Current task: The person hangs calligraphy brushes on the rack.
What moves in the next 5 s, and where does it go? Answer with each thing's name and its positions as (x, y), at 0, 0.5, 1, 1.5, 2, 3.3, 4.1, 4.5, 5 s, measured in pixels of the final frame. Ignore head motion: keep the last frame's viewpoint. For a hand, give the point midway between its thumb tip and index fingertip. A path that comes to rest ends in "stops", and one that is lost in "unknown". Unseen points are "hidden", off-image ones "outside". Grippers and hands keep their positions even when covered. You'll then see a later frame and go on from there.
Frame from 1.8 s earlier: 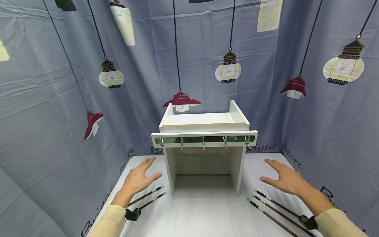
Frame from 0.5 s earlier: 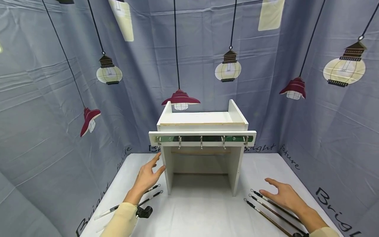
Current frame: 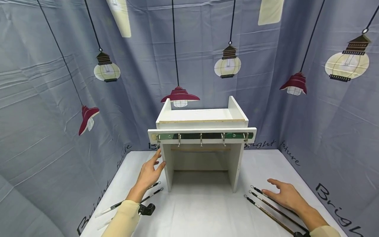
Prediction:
dark brown calligraphy brush: (284, 207) (284, 207) (284, 207) (284, 207) (284, 207) (285, 207) (287, 196) (286, 192) (284, 187)
right hand: (271, 186) (273, 188) (274, 191) (276, 195) (276, 198) (274, 198) (275, 187) (276, 181) (276, 177)

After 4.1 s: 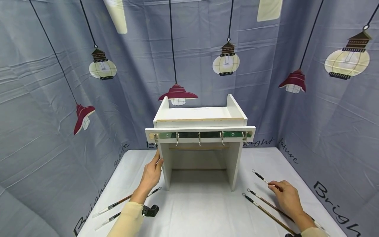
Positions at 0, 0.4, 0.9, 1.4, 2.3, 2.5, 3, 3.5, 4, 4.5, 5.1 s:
dark brown calligraphy brush: (285, 195) (285, 191) (283, 186) (279, 184) (271, 183) (269, 183) (261, 181) (257, 181) (254, 180) (252, 180) (245, 179)
right hand: (274, 185) (274, 180) (274, 176) (273, 174) (270, 170) (268, 170) (261, 168) (258, 167) (255, 167) (254, 166) (249, 165)

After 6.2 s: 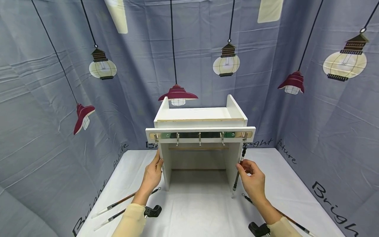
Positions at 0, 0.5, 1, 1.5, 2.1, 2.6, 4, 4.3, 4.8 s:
right hand: (244, 164) (245, 163) (250, 165) (256, 171) (261, 178) (266, 183) (269, 195) (271, 198) (270, 199)

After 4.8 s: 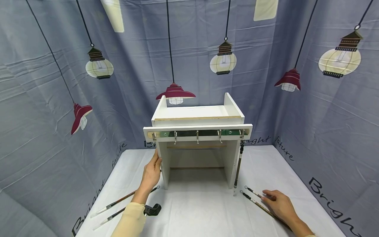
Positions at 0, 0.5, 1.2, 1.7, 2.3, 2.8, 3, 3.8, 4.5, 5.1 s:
reddish-brown calligraphy brush: (278, 210) (278, 210) (278, 209) (278, 209) (279, 208) (279, 206) (279, 204) (279, 197) (278, 195) (276, 192)
right hand: (268, 195) (267, 197) (267, 198) (267, 198) (269, 197) (269, 196) (269, 193) (269, 185) (269, 182) (267, 179)

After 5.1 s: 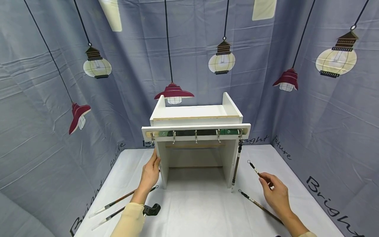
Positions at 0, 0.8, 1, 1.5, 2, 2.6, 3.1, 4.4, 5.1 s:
reddish-brown calligraphy brush: (274, 190) (270, 188) (269, 187) (266, 187) (262, 185) (257, 183) (246, 179) (227, 171) (225, 170)
right hand: (265, 177) (265, 175) (264, 174) (263, 173) (259, 170) (254, 168) (248, 165) (229, 162) (227, 161)

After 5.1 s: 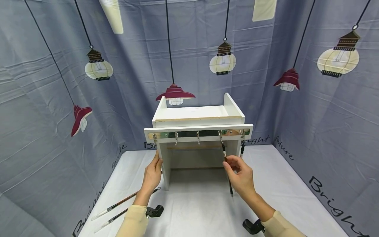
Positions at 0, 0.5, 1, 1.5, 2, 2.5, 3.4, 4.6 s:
reddish-brown calligraphy brush: (228, 171) (226, 171) (224, 171) (220, 169) stops
right hand: (230, 162) (228, 161) (226, 162) (224, 162) (223, 166) (224, 169) (227, 174) (237, 184)

